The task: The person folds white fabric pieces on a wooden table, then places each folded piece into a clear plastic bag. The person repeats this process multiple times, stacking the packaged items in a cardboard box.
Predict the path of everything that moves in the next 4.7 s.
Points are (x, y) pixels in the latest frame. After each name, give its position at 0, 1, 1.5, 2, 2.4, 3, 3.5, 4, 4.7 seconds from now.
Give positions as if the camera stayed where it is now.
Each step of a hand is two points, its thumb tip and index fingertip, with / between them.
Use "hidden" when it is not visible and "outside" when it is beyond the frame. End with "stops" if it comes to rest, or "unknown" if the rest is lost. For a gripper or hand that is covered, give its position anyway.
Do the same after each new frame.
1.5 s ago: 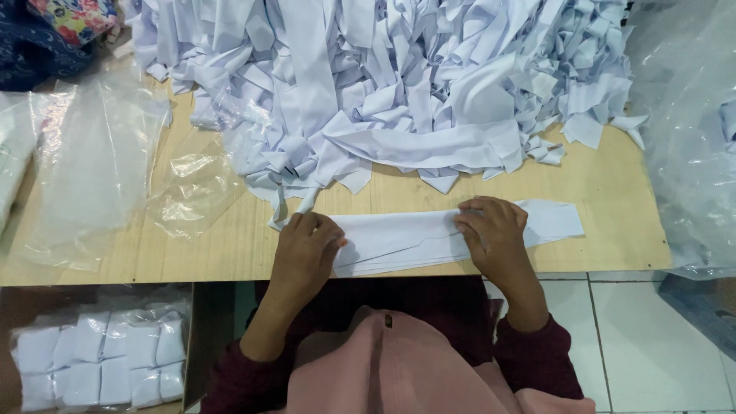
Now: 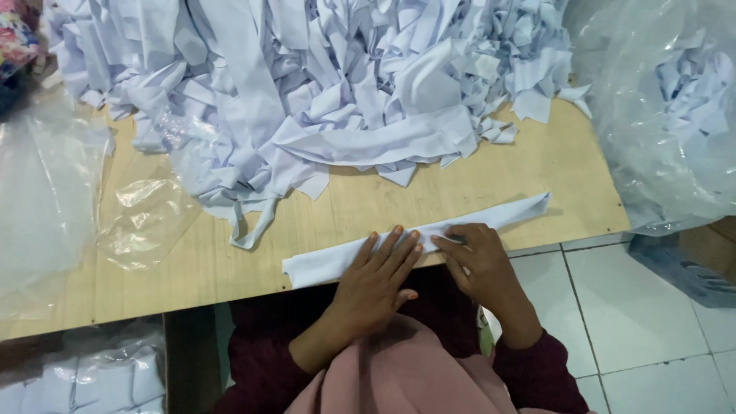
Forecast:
white fabric strip: (416, 240) (414, 241) (415, 238) (434, 225) (429, 222) (420, 228) (433, 222) (413, 228) (417, 227)
left hand: (421, 293)/(422, 246) (422, 293)/(423, 246) (422, 297)/(421, 247) (448, 282)/(443, 237) (462, 273)/(446, 237) (503, 217)/(505, 196) (523, 219)/(523, 186) (528, 206)/(524, 187) (492, 185)/(494, 184)
right hand: (445, 251)/(433, 240) (534, 202)/(537, 193) (531, 202)/(539, 191) (566, 179)/(573, 174) (546, 171)/(551, 161) (558, 179)/(560, 177) (603, 142)/(603, 142) (573, 149)/(570, 150) (537, 184)/(554, 172)

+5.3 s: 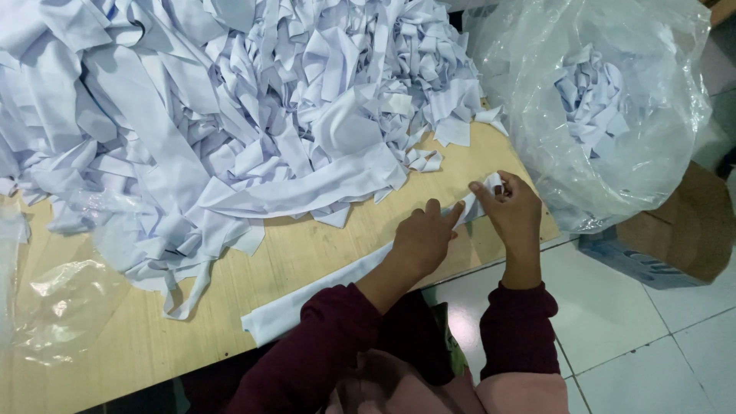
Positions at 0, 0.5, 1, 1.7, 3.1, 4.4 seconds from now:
white fabric strip: (375, 260) (375, 260) (373, 264) (386, 272) (336, 292) (313, 300)
left hand: (454, 231)/(456, 206) (457, 236)/(458, 207) (458, 238)/(457, 210) (427, 227)/(433, 225) (283, 310)/(287, 299) (220, 357)/(220, 356)
right hand: (476, 184)/(497, 177) (479, 211)/(497, 173) (468, 201)/(478, 195) (454, 223)/(456, 205) (386, 272)/(372, 249) (277, 341)/(268, 331)

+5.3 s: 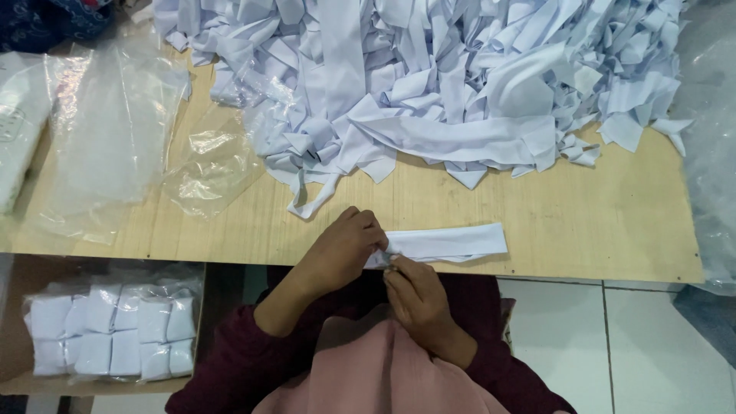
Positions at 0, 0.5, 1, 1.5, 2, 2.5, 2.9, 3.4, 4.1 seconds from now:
white fabric strip: (435, 244) (426, 244) (427, 245) (415, 236) (430, 223) (432, 218) (432, 213) (441, 208) (440, 205)
left hand: (377, 244)/(384, 250) (366, 256)/(387, 269) (368, 261)/(385, 267) (386, 275)/(390, 277) (415, 228)/(414, 225) (414, 221)/(416, 214) (392, 208)/(422, 201) (423, 213)/(421, 209) (434, 204)/(416, 192)
right hand: (388, 278)/(388, 270) (381, 277)/(383, 287) (425, 274)/(425, 270) (445, 208)/(436, 202) (457, 207)/(449, 200) (407, 269)/(419, 245) (437, 239)/(428, 231) (433, 231)/(447, 210) (447, 197)/(447, 181)

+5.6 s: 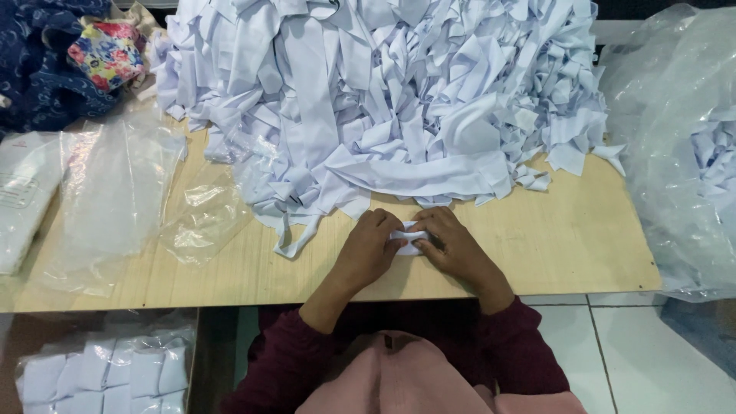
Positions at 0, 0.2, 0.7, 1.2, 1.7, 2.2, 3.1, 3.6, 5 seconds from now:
white fabric strip: (407, 238) (412, 233) (415, 234) (408, 227) (406, 235) (421, 222) (468, 223) (445, 265) (426, 269)
small clear plastic bag: (214, 200) (214, 200) (214, 200) (214, 200) (214, 200) (211, 213) (353, 251) (359, 255) (393, 266)
left hand: (402, 240)/(401, 232) (402, 238)/(403, 228) (408, 240)/(412, 227) (407, 223)/(408, 211) (404, 225)/(406, 220) (258, 141)/(250, 156) (422, 281)/(410, 273) (418, 264)/(412, 270) (428, 263)/(430, 241)
right hand: (414, 242)/(412, 233) (420, 236)/(414, 230) (421, 241)/(416, 223) (401, 257)/(406, 234) (411, 254)/(409, 242) (427, 237)/(427, 222) (464, 239)/(475, 229) (447, 280)/(448, 271) (447, 273)/(438, 270)

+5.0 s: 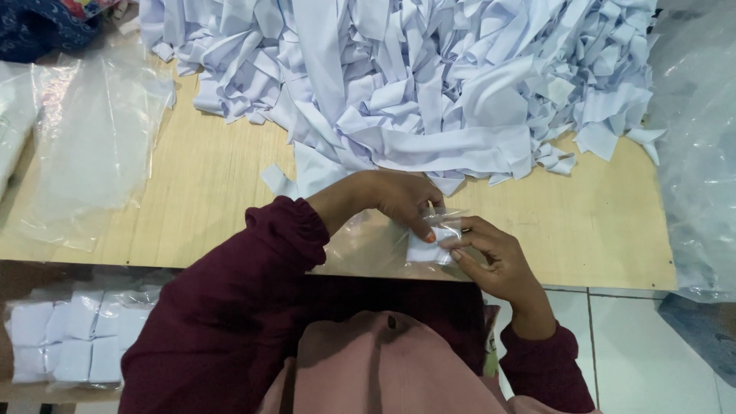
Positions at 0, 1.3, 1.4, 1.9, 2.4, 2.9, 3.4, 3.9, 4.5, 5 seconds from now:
white fabric strip: (432, 245) (423, 232) (420, 237) (413, 240) (407, 244) (405, 248) (413, 247) (412, 234) stops
small clear plastic bag: (397, 239) (403, 238) (403, 237) (412, 231) (422, 228) (426, 226) (435, 225) (432, 218) (460, 218) (450, 245)
left hand: (435, 239)/(438, 216) (432, 219)/(420, 207) (428, 217)/(419, 210) (422, 216)/(421, 209) (419, 230)/(414, 203) (425, 231)/(428, 208) (421, 206)/(420, 191) (439, 274)/(429, 235) (413, 246)/(426, 228) (427, 268)/(430, 245)
right hand: (455, 252)/(445, 248) (449, 226)/(460, 226) (444, 224)/(453, 225) (439, 222)/(452, 229) (429, 232)/(449, 231) (437, 228)/(455, 229) (436, 233)/(458, 228) (438, 229)/(452, 226) (548, 209)/(548, 191) (406, 205)/(396, 204)

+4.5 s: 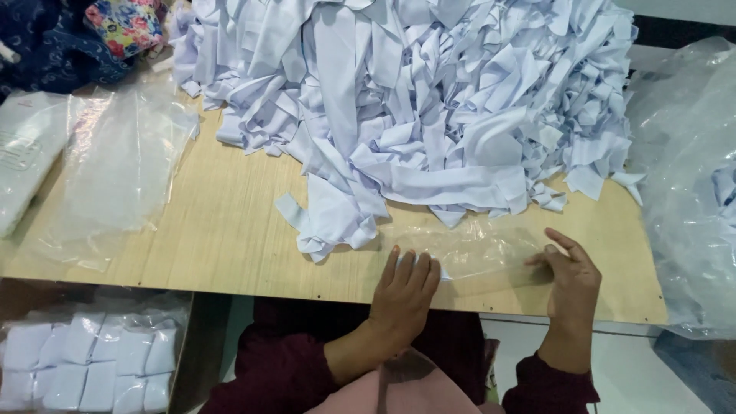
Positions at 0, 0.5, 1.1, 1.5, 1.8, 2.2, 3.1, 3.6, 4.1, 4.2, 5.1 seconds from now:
white fabric strip: (421, 271) (416, 271) (428, 274) (414, 264) (362, 265) (253, 242) (249, 232) stops
small clear plastic bag: (466, 253) (456, 278) (456, 271) (443, 266) (399, 274) (297, 231) (286, 214) stops
white fabric strip: hidden hidden hidden hidden hidden hidden (451, 240) (449, 266) (467, 252) (482, 245) (528, 250)
left hand: (422, 279)/(434, 261) (435, 300)/(438, 278) (428, 273)/(430, 269) (412, 255)/(409, 242) (360, 250)/(359, 239) (243, 226)/(238, 220) (402, 225)/(416, 217) (384, 238)/(381, 224) (364, 239)/(367, 211) (368, 242)/(363, 207) (347, 285)/(358, 273)
right hand: (547, 247)/(547, 230) (415, 240)/(404, 238) (432, 230)/(430, 233) (429, 234)/(430, 236) (387, 234)/(391, 223) (329, 99)/(330, 97) (534, 282)/(526, 272) (560, 242)/(566, 234) (582, 232)/(581, 230) (632, 214)/(634, 223) (691, 231)/(702, 220)

